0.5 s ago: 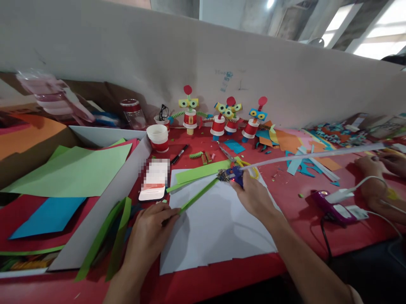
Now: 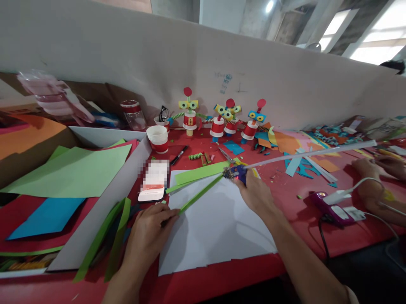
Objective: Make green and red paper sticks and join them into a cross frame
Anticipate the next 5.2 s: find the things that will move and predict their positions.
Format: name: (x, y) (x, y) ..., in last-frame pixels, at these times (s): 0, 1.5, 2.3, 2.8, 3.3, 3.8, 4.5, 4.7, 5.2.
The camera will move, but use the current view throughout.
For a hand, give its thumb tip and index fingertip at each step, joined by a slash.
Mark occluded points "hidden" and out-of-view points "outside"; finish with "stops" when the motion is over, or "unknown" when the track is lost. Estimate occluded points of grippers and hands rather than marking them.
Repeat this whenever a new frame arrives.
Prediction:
blue hot glue gun: (239, 172) (242, 170) (250, 159) (257, 160) stops
thin green paper stick: (200, 193) (199, 193) (229, 153) (237, 165) (217, 169) (225, 156) (223, 176) (237, 194) (205, 172)
left hand: (175, 215)/(180, 213) (173, 213)/(176, 214) (196, 173)/(200, 178) (198, 179)/(204, 185) (183, 173)/(188, 178) (190, 171)/(193, 176) (194, 178)/(201, 180) (208, 185)/(211, 188) (166, 165)/(176, 167)
right hand: (238, 179)/(243, 173) (233, 179)/(236, 176) (239, 164)/(242, 159) (215, 172)/(217, 174) (244, 157)/(245, 159) (225, 170)/(228, 170) (247, 159)/(244, 161) (214, 185)/(214, 191) (231, 173)/(228, 177)

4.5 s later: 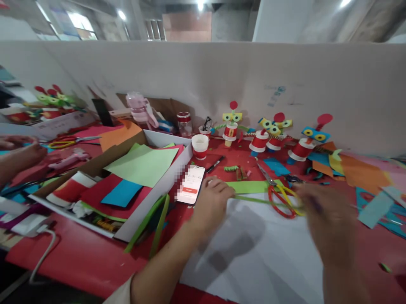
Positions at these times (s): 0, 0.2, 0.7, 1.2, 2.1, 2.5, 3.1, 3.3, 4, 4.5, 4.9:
thin green paper stick: (260, 200) (275, 228) (240, 189) (240, 186) (269, 168) (250, 164) (238, 186) (235, 186) (240, 190) stops
wide green paper strip: (246, 187) (246, 187) (246, 187) (246, 187) (255, 185) (209, 200) (223, 215) (225, 219) (235, 209) (240, 254) (233, 257)
left hand: (227, 194)/(234, 198) (241, 206)/(244, 211) (204, 175)/(212, 178) (206, 174)/(211, 176) (221, 184)/(229, 186) (186, 167)/(187, 161) (206, 171)/(208, 174) (211, 176)/(208, 159) (198, 181)/(187, 169) (182, 245)/(189, 248) (237, 280)/(246, 272)
right hand: (297, 190)/(291, 190) (249, 210)/(247, 216) (271, 200)/(266, 204) (265, 200)/(264, 186) (272, 194)/(274, 198) (265, 197)/(264, 196) (265, 195)/(260, 194) (266, 199)/(261, 188) (264, 221)/(262, 217) (295, 270)/(283, 267) (279, 281)/(271, 281)

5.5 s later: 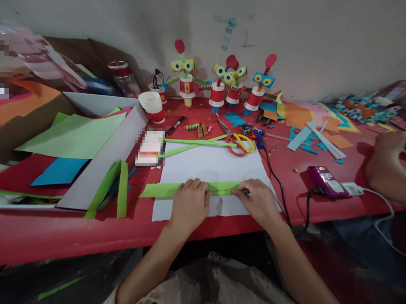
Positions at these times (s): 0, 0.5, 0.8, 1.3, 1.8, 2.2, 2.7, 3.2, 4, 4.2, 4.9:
wide green paper strip: (198, 187) (198, 188) (201, 189) (201, 191) (198, 191) (200, 192) (204, 191) (205, 191) (216, 173) (191, 189) (186, 193)
left hand: (206, 192)/(206, 194) (208, 191)/(206, 194) (212, 191)/(210, 192) (185, 196)/(181, 200) (156, 199)/(154, 205) (150, 205)/(164, 186) (197, 220)/(196, 194) (194, 221)/(192, 194) (200, 181)/(206, 177) (186, 184)/(196, 184) (209, 198)/(210, 200)
right hand: (234, 190)/(238, 194) (244, 189)/(244, 192) (244, 189)/(235, 189) (213, 216)/(212, 193) (214, 216)/(212, 193) (214, 216)/(214, 192) (221, 218)/(220, 191) (244, 196)/(239, 191) (194, 211)/(194, 218) (222, 202)/(215, 198) (234, 198)/(229, 192)

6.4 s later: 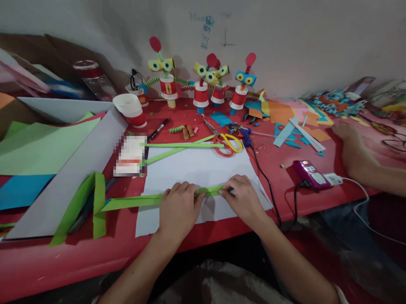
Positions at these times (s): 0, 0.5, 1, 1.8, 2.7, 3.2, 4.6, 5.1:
wide green paper strip: (164, 199) (170, 203) (178, 200) (174, 202) (175, 201) (174, 201) (156, 132) (166, 185)
left hand: (200, 193)/(195, 197) (203, 193)/(200, 196) (166, 205)/(162, 211) (122, 221)/(123, 223) (112, 221)/(129, 210) (126, 224)/(139, 215) (154, 130)/(153, 134) (179, 153)/(182, 161)
right hand: (222, 190)/(224, 193) (221, 202)/(204, 191) (200, 217)/(196, 195) (201, 215)/(196, 194) (201, 216)/(196, 195) (200, 216)/(197, 194) (171, 160)/(162, 155) (179, 142)/(185, 150)

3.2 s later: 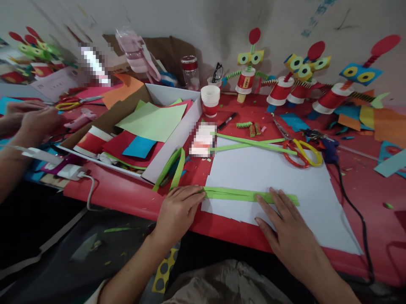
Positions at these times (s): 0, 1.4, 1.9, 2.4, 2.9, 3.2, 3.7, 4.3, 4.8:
wide green paper strip: (236, 194) (246, 126) (240, 179) (239, 182) (241, 181) (239, 182) stops
left hand: (197, 198)/(206, 195) (249, 124)/(241, 127) (263, 152)/(258, 160) (261, 157)/(255, 163) (263, 156)/(261, 164) (261, 151)/(256, 163) (264, 151)/(259, 161) (264, 153)/(257, 163) (265, 156)/(260, 166)
right hand: (259, 220)/(258, 197) (251, 157)/(242, 149) (264, 141)/(263, 150) (257, 148)/(257, 155) (258, 147)/(257, 155) (259, 146)/(256, 153) (263, 144)/(262, 151) (260, 146)/(259, 146) (265, 144)/(264, 145)

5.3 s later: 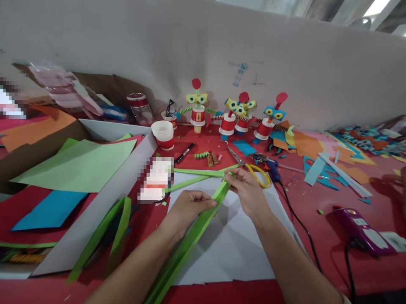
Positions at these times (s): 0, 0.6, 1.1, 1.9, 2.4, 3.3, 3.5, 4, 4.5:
wide green paper strip: (193, 235) (193, 233) (207, 217) (196, 243) (191, 242) (189, 239) (192, 236) (194, 231) (191, 234)
left hand: (221, 202)/(213, 207) (217, 198)/(216, 203) (208, 216)/(207, 220) (219, 245)/(231, 236) (227, 251)/(235, 243) (229, 231)/(233, 231) (230, 230)/(231, 231) (232, 231)/(233, 232) (223, 232)/(224, 236)
right hand: (225, 173)/(227, 173) (221, 181)/(228, 170) (238, 193)/(239, 185) (256, 246)/(247, 240) (257, 242)/(246, 238) (254, 227)/(249, 233) (255, 227)/(250, 233) (243, 231)/(235, 236) (243, 227)/(234, 229)

